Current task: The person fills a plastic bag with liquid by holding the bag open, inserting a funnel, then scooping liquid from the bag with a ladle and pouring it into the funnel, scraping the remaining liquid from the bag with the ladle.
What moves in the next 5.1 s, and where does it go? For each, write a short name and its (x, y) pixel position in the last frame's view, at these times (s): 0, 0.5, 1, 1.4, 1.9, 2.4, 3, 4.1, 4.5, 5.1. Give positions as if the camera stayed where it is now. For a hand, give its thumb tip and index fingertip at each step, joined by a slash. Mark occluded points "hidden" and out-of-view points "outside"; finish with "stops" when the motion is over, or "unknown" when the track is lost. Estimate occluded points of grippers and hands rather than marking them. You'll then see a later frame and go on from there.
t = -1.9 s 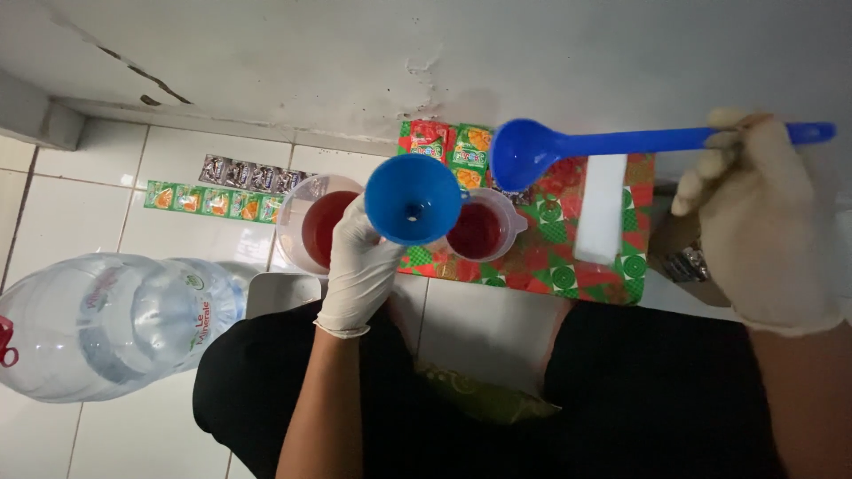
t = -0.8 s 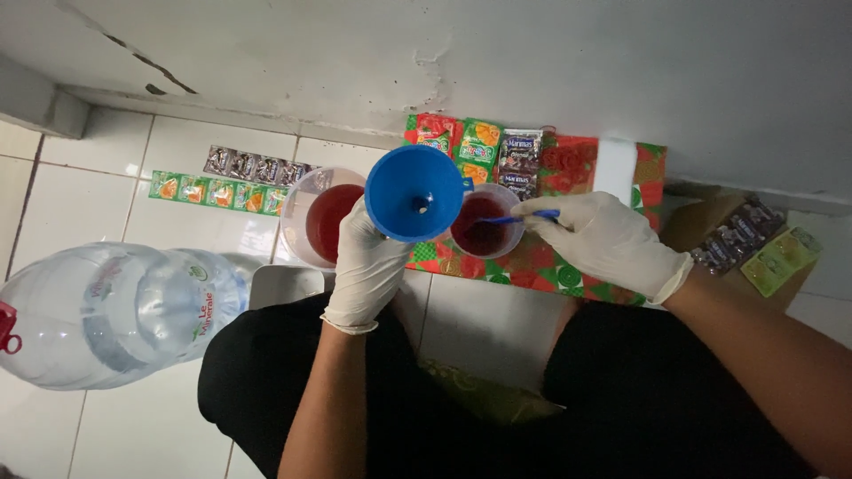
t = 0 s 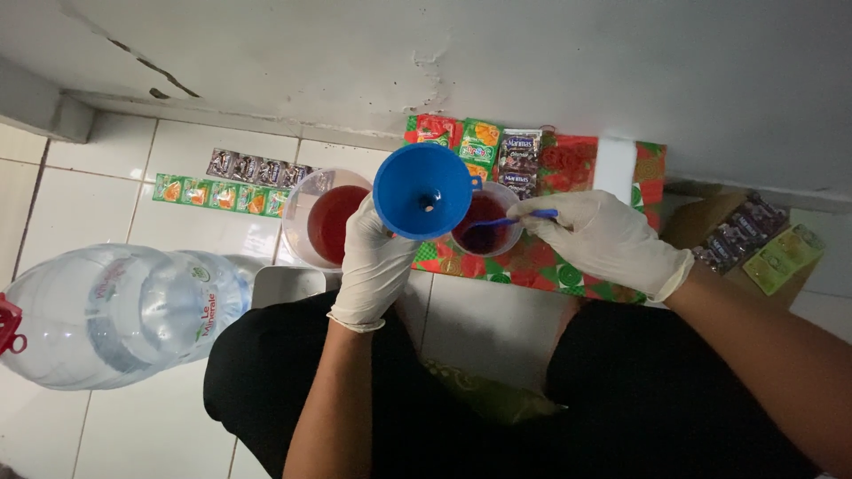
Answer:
blue plastic funnel: (422, 192) (422, 189) (423, 190) (424, 190) (428, 188) (431, 190) (444, 197) (446, 213) (445, 204) (446, 199)
blue long-handled ladle: (503, 222) (502, 210) (510, 212) (505, 212) (519, 200) (583, 163) (638, 143) (588, 196) (585, 187) (583, 183)
left hand: (444, 219)/(429, 224) (451, 218)/(437, 225) (451, 219)/(438, 221) (451, 218)/(433, 220) (448, 220)/(434, 218) (447, 228)/(433, 206) (444, 232)/(440, 212) (454, 229)/(441, 189) (454, 229)/(442, 197) (455, 231)/(443, 202)
right hand: (533, 227)/(515, 219) (532, 230)/(511, 216) (538, 221)/(524, 211) (536, 228)/(517, 216) (552, 209)/(534, 196) (650, 147)/(621, 147) (821, 135)/(771, 119) (707, 228)/(675, 196) (703, 231)/(670, 195) (705, 255)/(674, 201)

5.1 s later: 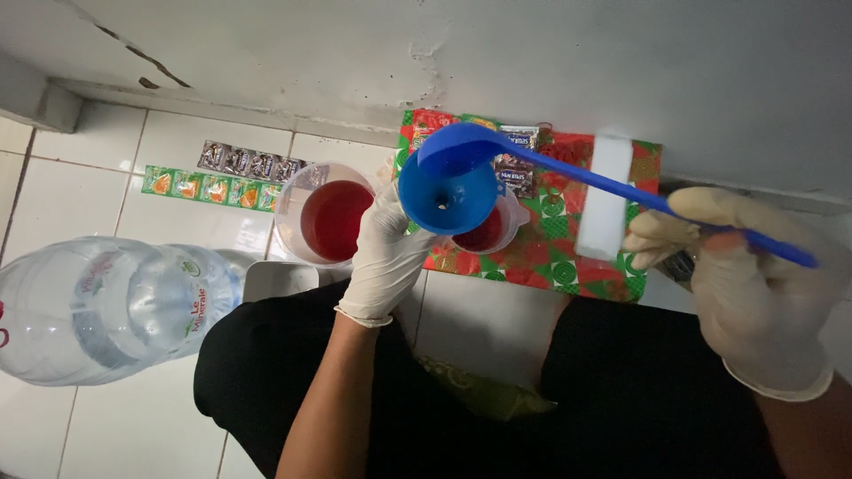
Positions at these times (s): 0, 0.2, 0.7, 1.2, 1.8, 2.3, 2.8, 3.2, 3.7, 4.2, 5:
blue plastic funnel: (447, 194) (448, 194) (446, 202) (451, 199) (437, 179) stops
blue long-handled ladle: (588, 178) (576, 173) (554, 194) (593, 149) (551, 177) (502, 213) (497, 211) (500, 205) (508, 221) (497, 206) (503, 226)
left hand: (456, 227)/(444, 196) (454, 228)/(447, 201) (455, 230)/(444, 210) (457, 229)/(449, 213) (450, 222)/(438, 195) (456, 207)/(436, 223) (451, 201)/(427, 238) (452, 201)/(439, 221) (449, 203)/(435, 227) (446, 213)/(431, 182) (449, 198)/(433, 222)
right hand: (710, 251)/(679, 198) (679, 225)/(649, 189) (646, 226)/(620, 199) (720, 161)/(677, 142) (605, 156)/(572, 156) (522, 211)/(511, 206) (517, 216)/(502, 206) (520, 207)/(514, 198) (505, 229)/(498, 217) (512, 221)/(507, 207) (508, 240)/(495, 225)

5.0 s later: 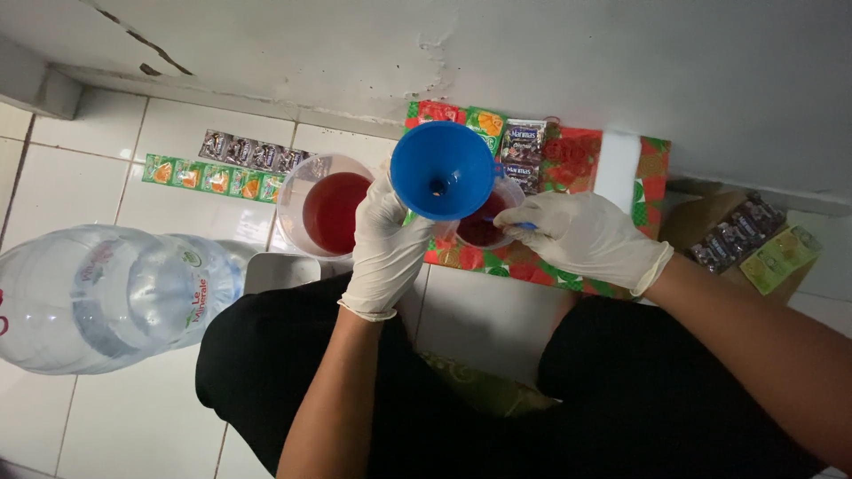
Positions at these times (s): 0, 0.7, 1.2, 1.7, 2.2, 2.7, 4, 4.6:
blue plastic funnel: (442, 170) (440, 170) (437, 172) (438, 173) (439, 174) (440, 173) (451, 176) (448, 188)
blue long-handled ladle: (509, 224) (494, 215) (500, 206) (503, 207) (506, 207) (515, 193) (659, 134) (613, 175)
left hand: (456, 193)/(439, 217) (454, 192)/(442, 209) (450, 211)/(434, 179) (453, 197)/(436, 220) (456, 196)/(441, 210) (462, 200)/(442, 209) (459, 216)/(447, 178) (462, 213)/(452, 183)
right hand: (513, 238)/(501, 222) (518, 228)/(504, 216) (518, 219)/(510, 207) (522, 214)/(517, 204) (524, 216)/(522, 215) (540, 198)/(529, 189) outside/(834, 115) (744, 198)/(698, 169)

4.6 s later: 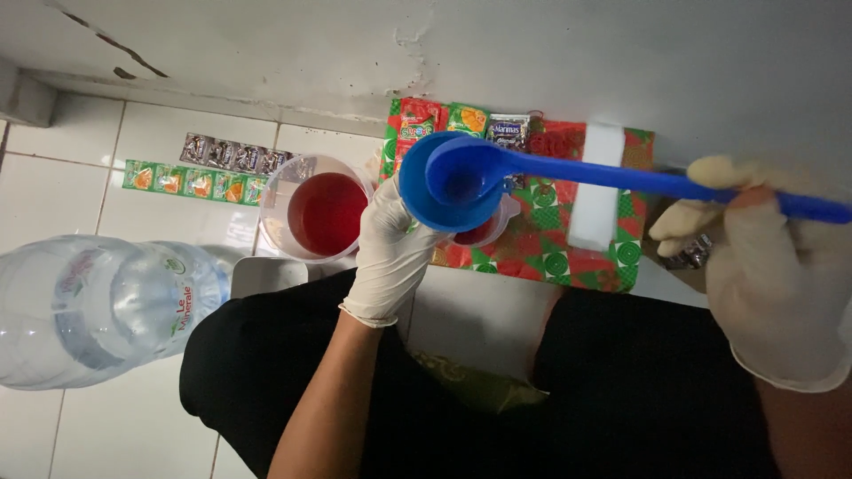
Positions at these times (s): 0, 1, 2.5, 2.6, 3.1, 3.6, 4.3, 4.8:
blue plastic funnel: (447, 193) (446, 188) (440, 179) stops
blue long-handled ladle: (612, 177) (590, 181) (650, 129) (625, 144) (532, 189) (513, 207) (510, 200) (524, 189)
left hand: (462, 217)/(451, 187) (456, 221)/(447, 197) (454, 221)/(438, 188) (455, 219)/(436, 186) (455, 225)/(430, 179) (453, 219)/(430, 177) (454, 202)/(440, 210) (456, 221)/(431, 178)
right hand: (743, 199)/(696, 171) (724, 246)/(687, 200) (771, 105)/(734, 107) (690, 138)/(668, 134) (579, 180)/(551, 176) (541, 208)/(521, 200) (542, 206)/(530, 192) (564, 198)/(543, 187)

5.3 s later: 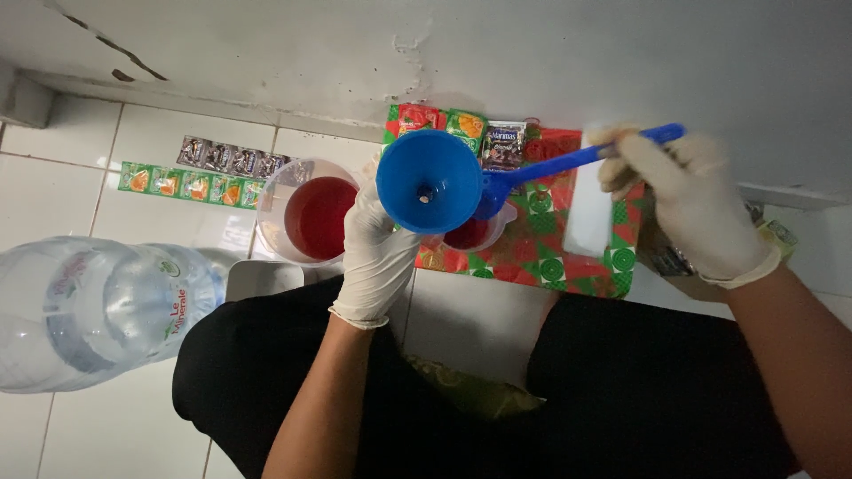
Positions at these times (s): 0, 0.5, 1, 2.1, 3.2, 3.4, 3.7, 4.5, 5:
blue long-handled ladle: (562, 162) (632, 119) (637, 117) (596, 149) (517, 193) (505, 204) (500, 206) (565, 160) (635, 122)
left hand: (448, 226)/(423, 189) (445, 218)/(427, 187) (451, 223)/(434, 186) (449, 220)/(436, 187) (450, 220)/(422, 187) (444, 195)/(434, 201) (445, 215)/(429, 189) stops
right hand: (627, 142)/(592, 145) (770, 87)/(721, 100) (833, 130)/(771, 91) (772, 199)/(721, 164) (554, 177)/(536, 170) (537, 195)/(520, 186) (527, 213)/(511, 206) (635, 150)/(604, 144) (816, 129)/(758, 104)

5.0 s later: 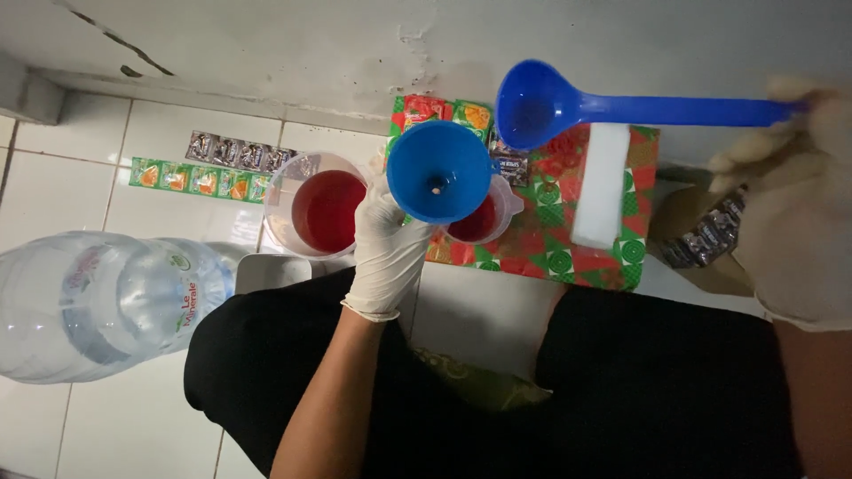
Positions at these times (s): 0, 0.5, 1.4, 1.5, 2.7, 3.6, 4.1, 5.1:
blue long-handled ladle: (646, 110) (623, 141) (576, 166) (569, 167) (603, 121) (509, 202) (505, 189) (645, 103)
left hand: (451, 209)/(433, 180) (453, 213)/(439, 187) (459, 211)/(444, 176) (460, 212)/(443, 171) (455, 207)/(440, 178) (457, 190)/(439, 216) (459, 190)/(438, 213) (458, 210)/(444, 178)
right hand: (838, 115)/(776, 89) (781, 155)/(728, 127) (700, 215)/(659, 181) (687, 212)/(649, 180) (709, 108)/(665, 100) (538, 201)/(520, 195) (536, 202)/(520, 190) (820, 111)/(762, 84)

